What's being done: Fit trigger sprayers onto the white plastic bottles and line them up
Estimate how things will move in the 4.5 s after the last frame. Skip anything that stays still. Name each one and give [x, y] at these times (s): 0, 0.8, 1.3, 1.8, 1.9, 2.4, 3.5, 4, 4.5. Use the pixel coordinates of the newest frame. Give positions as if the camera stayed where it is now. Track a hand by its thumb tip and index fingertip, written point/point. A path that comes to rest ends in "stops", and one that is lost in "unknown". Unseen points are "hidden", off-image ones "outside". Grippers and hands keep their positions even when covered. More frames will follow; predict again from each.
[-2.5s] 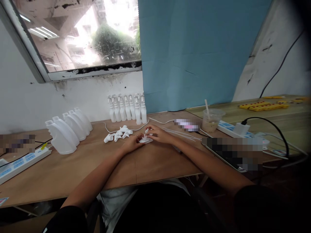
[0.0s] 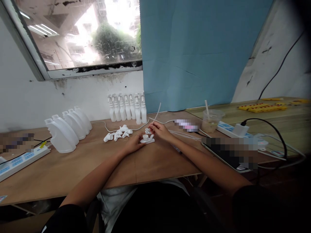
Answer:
white trigger sprayer head: [148, 139] [148, 140] [148, 140] [148, 140] [148, 140] [147, 140] [148, 132] [152, 124] [155, 121]
thin translucent dip tube: [156, 117] [155, 119] [154, 121] [152, 125] [149, 122] [141, 117] [145, 111] [152, 100] [150, 103]
left hand: [145, 144]/[146, 134] [146, 145]/[146, 136] [147, 145]/[146, 137] [146, 145]/[146, 138] [147, 145]/[146, 138] [147, 145]/[145, 133] [133, 127]/[130, 122] unknown
right hand: [150, 125]/[149, 128] [151, 126]/[150, 130] [147, 133]/[148, 136] [147, 134]/[147, 137] [147, 133]/[147, 136] [146, 134]/[148, 136] [148, 131]/[150, 129] [152, 127]/[155, 121] [156, 123]/[158, 120]

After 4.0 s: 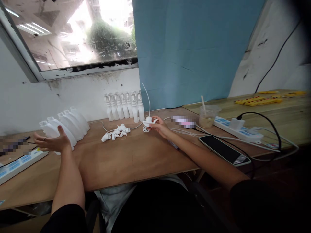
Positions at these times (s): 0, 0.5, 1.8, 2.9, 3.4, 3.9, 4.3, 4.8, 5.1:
white trigger sprayer head: [149, 122] [151, 119] [160, 118] [152, 127] [153, 127] stops
thin translucent dip tube: [148, 98] [146, 101] [146, 117] hidden hidden hidden hidden hidden hidden
white plastic bottle: hidden hidden [112, 128] [128, 134] stops
right hand: [149, 125]/[152, 119] [152, 121]/[154, 118] [161, 116]/[158, 116] [148, 129]/[150, 126] [147, 128]/[150, 125] [147, 129]/[149, 125] [147, 127]/[150, 126] [147, 126]/[150, 124] [147, 125]/[150, 124]

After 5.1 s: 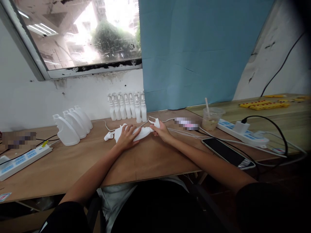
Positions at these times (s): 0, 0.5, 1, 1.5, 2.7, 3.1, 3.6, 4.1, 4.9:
white trigger sprayer head: [156, 125] [157, 125] [156, 124] [157, 124] [146, 94] [113, 93] [130, 96] stops
white plastic bottle: [132, 134] [131, 133] [131, 133] [131, 133] [128, 119] [119, 109] [131, 111] stops
left hand: [139, 140]/[141, 128] [138, 139]/[141, 128] [138, 138]/[140, 127] [139, 139]/[140, 127] [122, 117]/[123, 113] [124, 114]/[122, 114] [133, 117]/[131, 117] [135, 119]/[134, 117] unknown
right hand: [150, 125]/[153, 124] [152, 122]/[154, 124] [153, 124]/[151, 120] [149, 133]/[148, 122] [159, 119]/[155, 112] [155, 123]/[152, 118] [152, 133]/[149, 132] [153, 131]/[149, 131] unknown

